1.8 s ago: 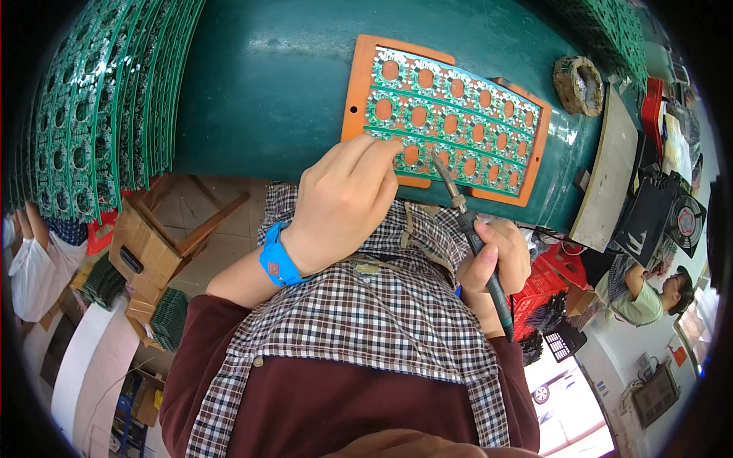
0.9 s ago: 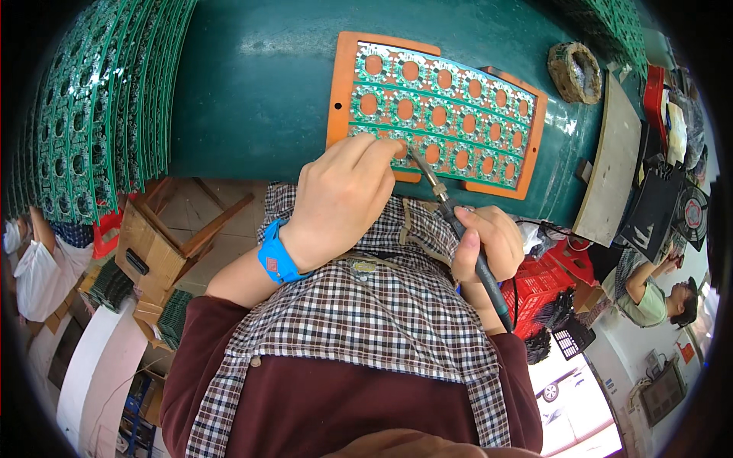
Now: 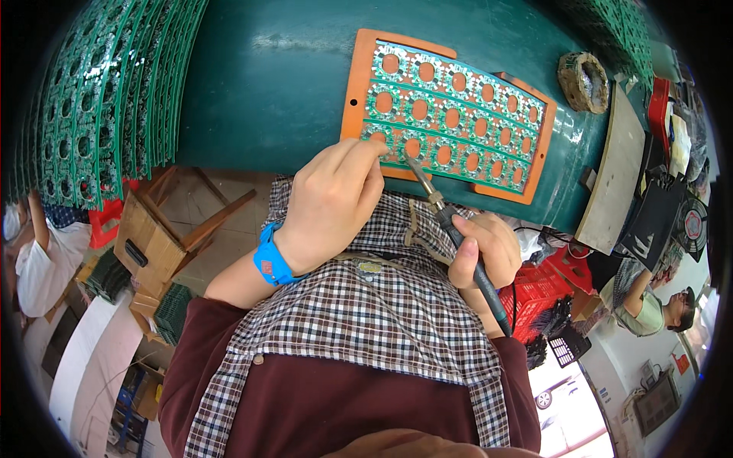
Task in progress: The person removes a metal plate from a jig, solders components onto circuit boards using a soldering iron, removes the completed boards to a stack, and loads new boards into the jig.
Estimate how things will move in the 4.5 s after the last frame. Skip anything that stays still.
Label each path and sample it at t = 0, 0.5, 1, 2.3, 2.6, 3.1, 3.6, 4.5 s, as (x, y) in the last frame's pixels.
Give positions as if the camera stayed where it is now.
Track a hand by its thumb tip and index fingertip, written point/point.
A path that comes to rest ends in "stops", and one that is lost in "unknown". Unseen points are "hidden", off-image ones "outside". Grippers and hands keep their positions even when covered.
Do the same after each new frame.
soldering iron: (455, 229) (463, 231) (450, 226) (431, 230) (450, 228) (453, 199) (441, 191) (545, 178)
thin solder wire: hidden hidden hidden (375, 154) (357, 135) (375, 120) (379, 120) (381, 103)
left hand: (373, 166)/(380, 150) (371, 166)/(379, 153) (363, 153)/(372, 140) (360, 161)/(365, 151) (337, 145)/(342, 134) (355, 122)/(357, 111) (358, 121)/(361, 110) (362, 92)/(363, 83)
right hand: (461, 233)/(458, 219) (467, 235)/(465, 220) (457, 227)/(456, 209) (440, 228)/(436, 213) (456, 233)/(453, 215) (456, 198)/(458, 180) (444, 189)/(446, 173) (548, 182)/(548, 160)

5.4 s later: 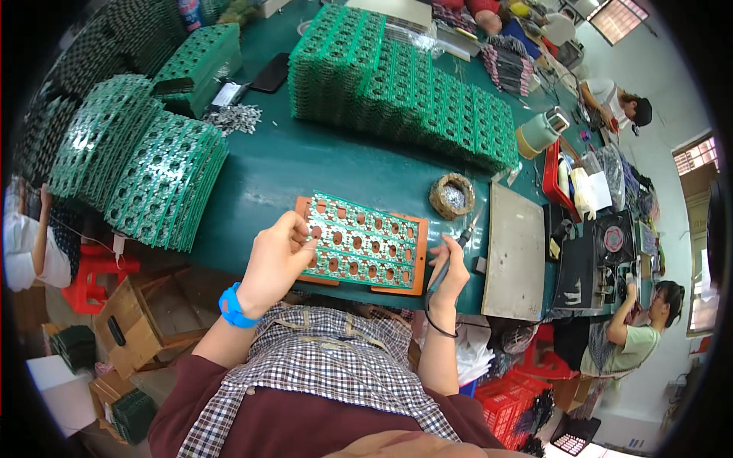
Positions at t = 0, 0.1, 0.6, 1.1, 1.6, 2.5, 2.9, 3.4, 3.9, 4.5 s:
soldering iron: (451, 256) (459, 260) (480, 118) (455, 103) (465, 94) (452, 216) (409, 275) (435, 241) (415, 225) (375, 222)
green circuit board panel: (360, 243) (358, 242) (233, 157) (143, 187) (147, 187) (161, 191) stops
green circuit board panel: hidden hidden hidden hidden hidden (377, 217) (357, 249) (362, 257) (358, 265) (353, 268)
left hand: (308, 239)/(299, 236) (315, 239)/(304, 233) (194, 200)/(179, 206) (139, 234)/(136, 246) (138, 231)/(137, 240) (224, 243)/(236, 221) (254, 246)/(264, 235) (305, 282)/(323, 262) (311, 268)/(324, 252) (323, 272)/(335, 255)
right hand: (442, 247)/(444, 236) (462, 245)/(461, 235) (470, 107)/(478, 99) (444, 102)/(452, 95) (446, 81)/(457, 79) (442, 240)/(432, 232) (412, 297)/(398, 287) (429, 264)/(423, 250) (409, 254)/(402, 234) (371, 250)/(362, 232)

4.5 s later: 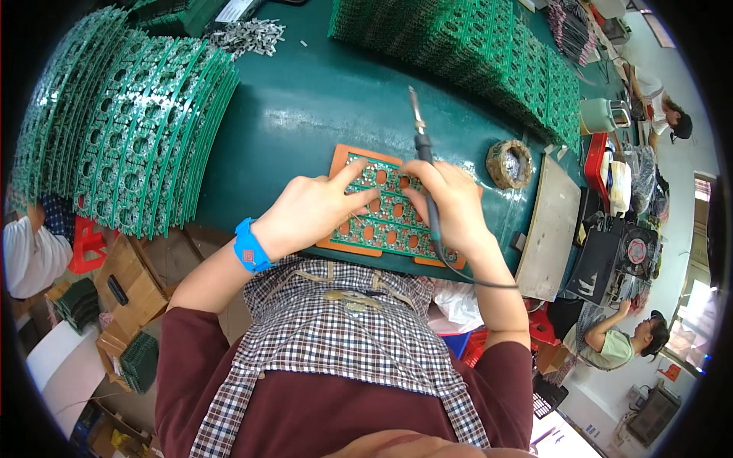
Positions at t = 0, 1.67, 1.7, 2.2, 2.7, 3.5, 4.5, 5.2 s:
soldering iron: (426, 161) (468, 172) (469, 174) (480, 173) (484, 175) (498, 213) (479, 227) (505, 240)
green circuit board panel: (393, 210) (408, 209) (409, 209) (408, 208) (409, 207) (405, 203) stops
left hand: (356, 209)/(372, 191) (374, 218)/(389, 202) (373, 218)/(389, 202) (366, 215)/(390, 193) (367, 215)/(390, 194) (313, 227)/(332, 209) (330, 246)/(345, 226) (303, 194)/(312, 170)
right hand: (415, 192)/(411, 171) (452, 198)/(449, 178) (453, 200)/(451, 180) (463, 199)/(462, 178) (470, 198)/(465, 180) (478, 234)/(480, 215) (457, 248)/(461, 233) (536, 274)/(539, 286)

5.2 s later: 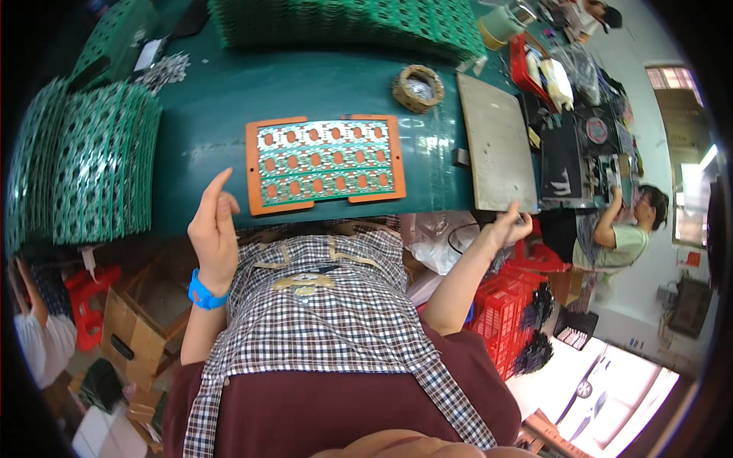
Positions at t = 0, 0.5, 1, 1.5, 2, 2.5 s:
soldering iron: (452, 171) (475, 175) (434, 162) (512, 223) (520, 252) (533, 233)
gray metal plate: (499, 144) (337, 179) (322, 186) (389, 200) (498, 170) (500, 143)
left hand: (221, 193)/(226, 169) (216, 169)/(228, 147) (227, 178)/(215, 157) (258, 168)/(262, 152) (132, 138)/(149, 135) outside
right hand: (513, 202)/(522, 214) (461, 180)/(473, 174) (411, 165)/(417, 153) (488, 218)/(506, 210) (521, 234)/(535, 242) (530, 225)/(526, 221)

